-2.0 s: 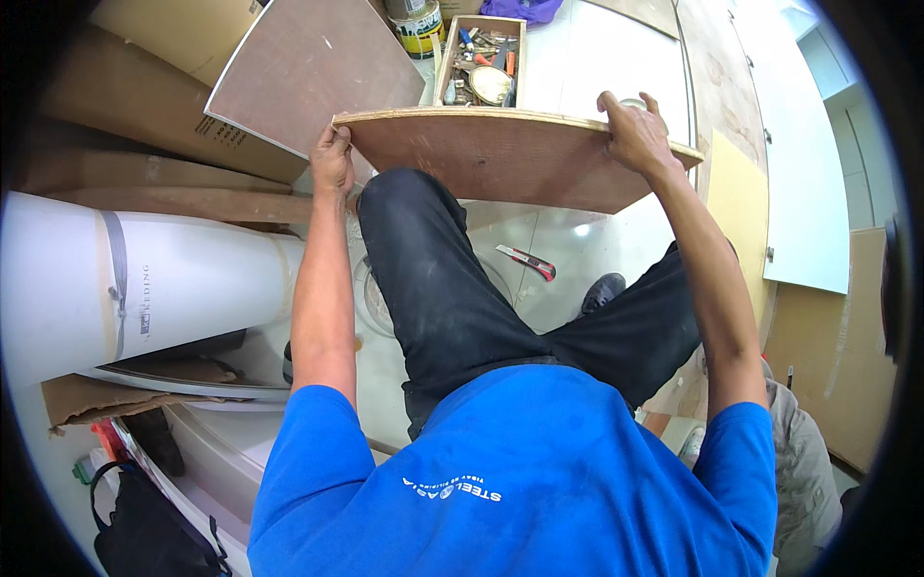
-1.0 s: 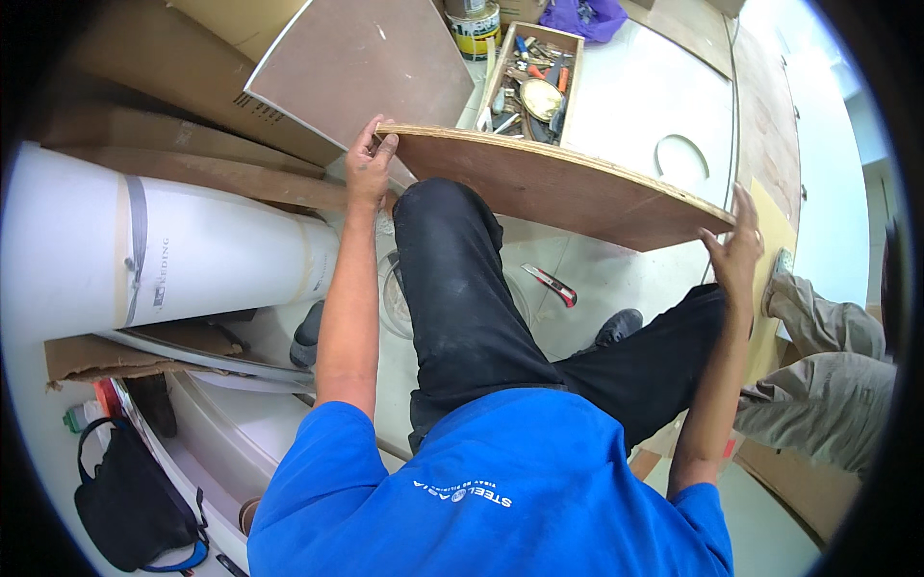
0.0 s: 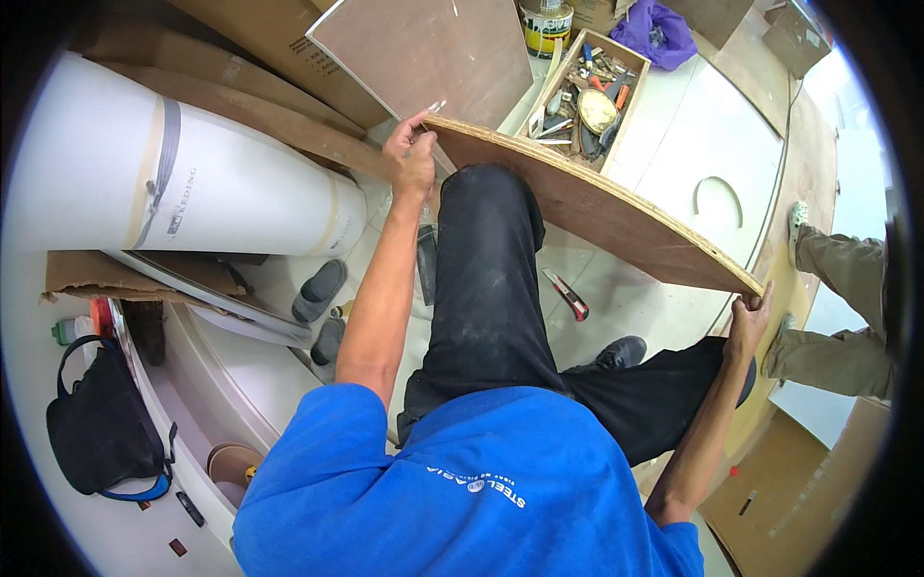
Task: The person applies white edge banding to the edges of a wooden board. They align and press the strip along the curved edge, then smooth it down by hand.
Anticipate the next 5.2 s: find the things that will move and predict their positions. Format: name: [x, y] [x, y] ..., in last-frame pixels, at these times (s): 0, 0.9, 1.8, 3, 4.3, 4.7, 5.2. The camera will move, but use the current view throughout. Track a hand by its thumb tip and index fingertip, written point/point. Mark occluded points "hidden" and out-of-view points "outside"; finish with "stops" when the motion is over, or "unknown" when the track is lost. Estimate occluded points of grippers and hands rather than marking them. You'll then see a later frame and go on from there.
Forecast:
left hand: [431, 131]/[427, 110] [429, 120]/[423, 105] [416, 111]/[421, 113] [386, 125]/[401, 127] [430, 261]/[419, 233] [437, 240]/[435, 226] [432, 256]/[425, 239]
right hand: [736, 304]/[767, 282] [745, 292]/[770, 280] [745, 293]/[767, 283] [735, 302]/[757, 283] [767, 305]/[788, 298] [772, 316]/[789, 308] [788, 311]/[804, 298]

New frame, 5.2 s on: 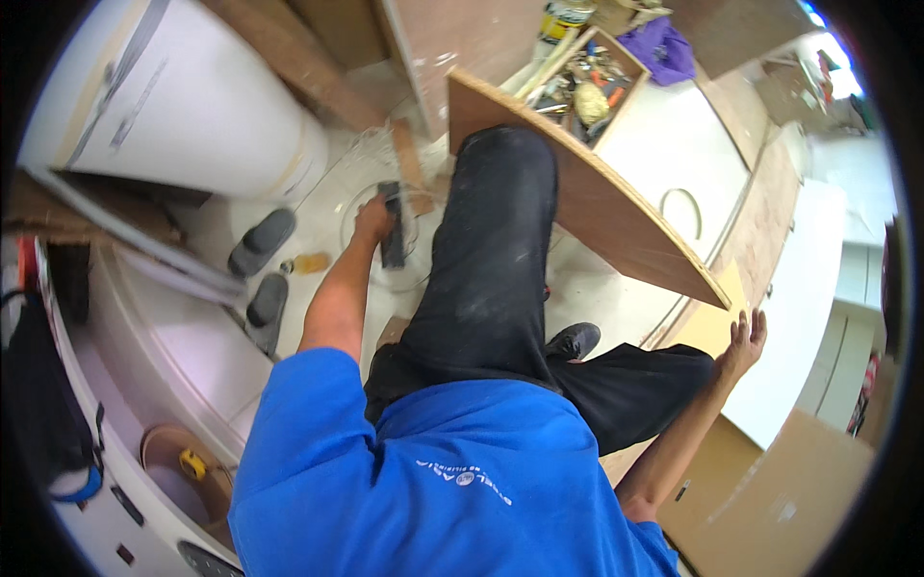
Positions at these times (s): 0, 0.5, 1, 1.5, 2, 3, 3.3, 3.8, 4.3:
plywood board with one white face: [592, 195] [592, 195] [592, 195] [592, 195] [592, 195] [592, 195] [592, 195] [592, 195] [605, 212]
wide white edge banding strip: [547, 63] [547, 63] [547, 63] [547, 63] [537, 76] outside outside outside [741, 173]
thin curled white edge banding loop: [354, 216] [384, 197] [303, 85] [361, 118] [330, 110] stops
left hand: [391, 216]/[385, 197] [378, 204]/[383, 201] [259, 136]/[260, 130] [360, 166]/[350, 154] [483, 121]/[491, 111] unknown
right hand: [746, 321]/[761, 313] [753, 314]/[754, 301] [624, 246]/[631, 214] [744, 316]/[750, 301] [736, 343]/[753, 340] [688, 115]/[759, 97] [685, 111]/[685, 113] [674, 47]/[665, 25] [848, 225]/[845, 209]

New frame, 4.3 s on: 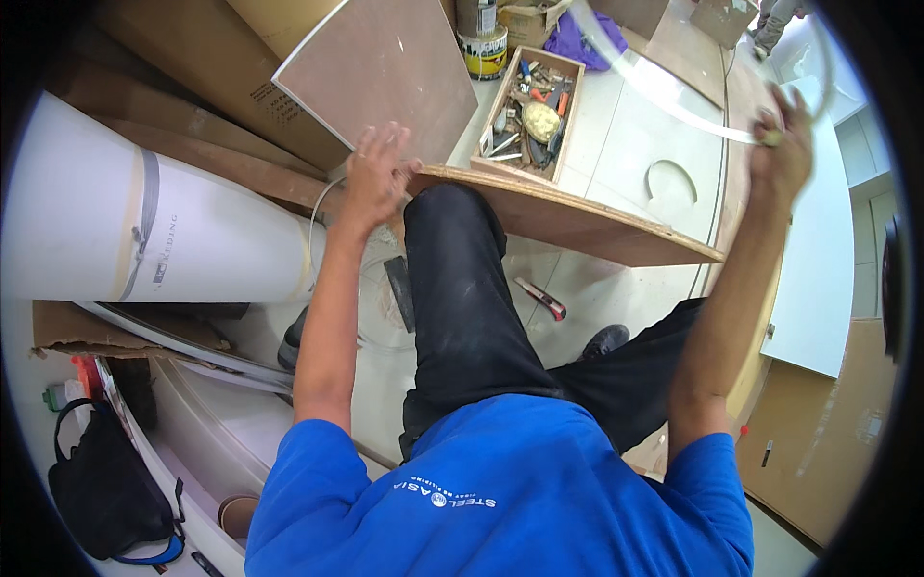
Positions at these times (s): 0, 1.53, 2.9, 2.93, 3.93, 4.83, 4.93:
wide white edge banding strip: [690, 118] [767, 272] [775, 373] [774, 379] [798, 183] [637, 134] [611, 128]
left hand: [422, 161]/[411, 132] [430, 231]/[438, 167] [669, 295]/[702, 256] [676, 297]/[709, 259] [663, 175]/[669, 151] [523, 70]/[527, 52] [476, 85]/[490, 70]
right hand: [795, 102]/[788, 88] [842, 283]/[843, 272] [848, 381]/[855, 371] [848, 385]/[856, 376] [837, 254]/[865, 236] [736, 244]/[715, 220] [716, 253]/[705, 236]

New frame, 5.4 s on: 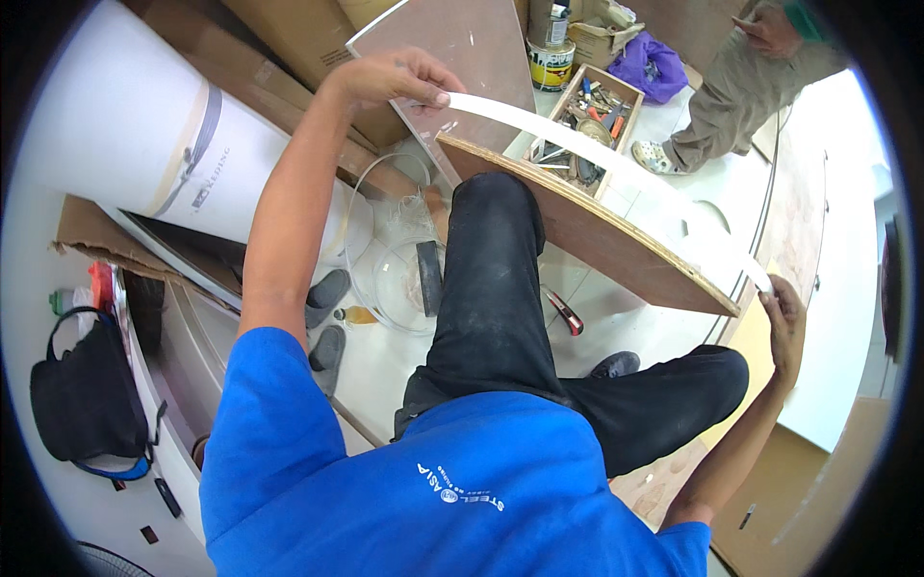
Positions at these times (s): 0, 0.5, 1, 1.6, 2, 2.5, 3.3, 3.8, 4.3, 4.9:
plywood board with one white face: [595, 234] [595, 234] [595, 234] [595, 234] [588, 235] [579, 230] [575, 231] [564, 222] stops
wide white edge banding strip: [614, 162] [754, 233] [709, 200] [612, 236] [623, 186] [637, 212] [581, 206] [550, 171] [557, 168] [562, 186]
left hand: [451, 104]/[466, 102] [594, 216]/[610, 196] [559, 198]/[574, 179] [526, 207]/[528, 193] [452, 126]/[474, 138] [498, 151]/[536, 168] [486, 151]/[482, 148] [445, 118]/[443, 120] [451, 122]/[448, 123] [442, 133]/[439, 134]
right hand: [764, 295]/[765, 280] [851, 390]/[867, 290] [822, 306]/[832, 212] [687, 317]/[675, 258] [689, 281]/[694, 199] [683, 294]/[693, 227] [638, 266]/[631, 228] [568, 195]/[566, 177] [585, 193]/[583, 173] [585, 208]/[589, 191]

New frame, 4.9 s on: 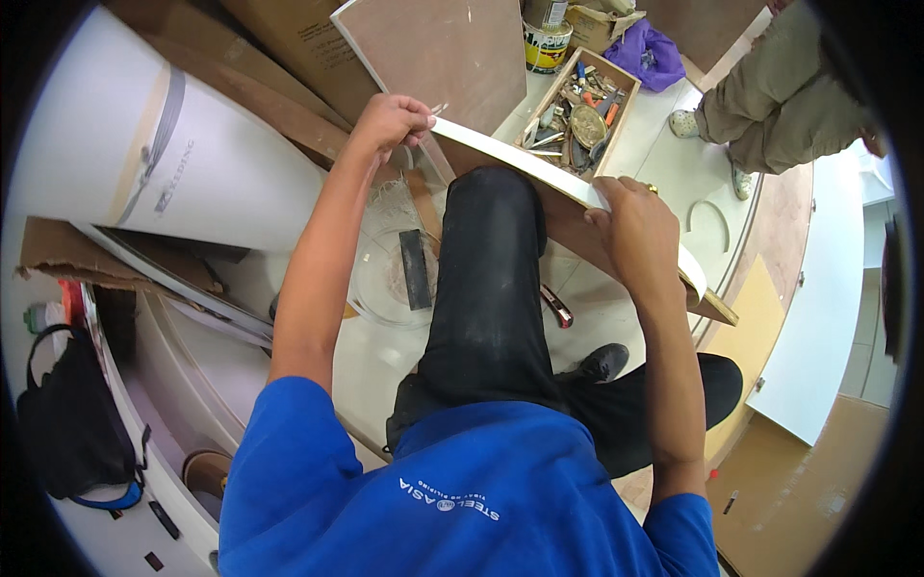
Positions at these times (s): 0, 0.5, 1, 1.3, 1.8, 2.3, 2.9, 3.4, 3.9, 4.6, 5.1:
plywood board with one white face: [570, 216] [560, 200] [564, 201] [562, 202] [559, 200] [558, 200] [556, 198] [554, 194] [555, 196] [555, 200] [569, 211]
wide white edge banding strip: [570, 185] [556, 202] [556, 201] [554, 203] [553, 205] [554, 205] [551, 202] [553, 200] [551, 201] [550, 207] [567, 203]
left hand: [435, 118]/[431, 119] [417, 130]/[413, 126] [422, 130]/[418, 126] [420, 132]/[418, 127] [419, 132]/[416, 130] [417, 133]/[414, 130] [419, 133]/[416, 130] [424, 146]/[430, 127] [415, 146]/[436, 128] [411, 138]/[421, 131] [505, 175]/[511, 163]
right hand: [597, 213]/[602, 195] [589, 226]/[595, 202] [587, 227]/[596, 203] [588, 228]/[596, 203] [587, 230]/[593, 204] [589, 229]/[593, 204] [588, 227]/[594, 205] [589, 229]/[594, 205] [590, 229]/[594, 206] [582, 224]/[585, 203] [583, 227]/[587, 209]

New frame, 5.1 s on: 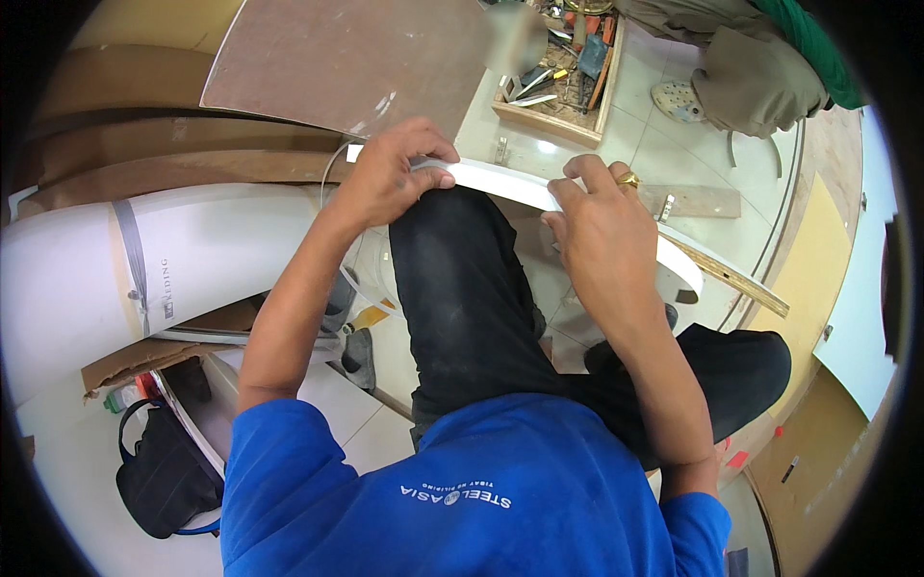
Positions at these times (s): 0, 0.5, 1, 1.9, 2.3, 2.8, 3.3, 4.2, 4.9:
plywood board with one white face: [546, 196] [546, 196] [548, 198] [605, 227] [607, 226] [612, 231] [637, 244] [666, 260] [678, 259]
wide white edge banding strip: [534, 192] [532, 191] [540, 196] [607, 224] [608, 223] [613, 230] [639, 242] [670, 260] [686, 248]
left hand: [450, 178]/[454, 160] [448, 162]/[447, 155] [529, 185]/[529, 176] [527, 180]/[533, 173] [531, 179]/[541, 173] [563, 199]/[570, 194] [601, 219]/[609, 217] [648, 262]/[661, 241] [647, 245]/[664, 239]
right hand: [560, 221]/[561, 195] [555, 219]/[557, 194] [549, 221]/[556, 194] [681, 291]/[694, 250] [683, 285]/[690, 257] [677, 290]/[684, 264] [679, 295]/[682, 275] [721, 319]/[734, 296] [700, 272]/[707, 268]

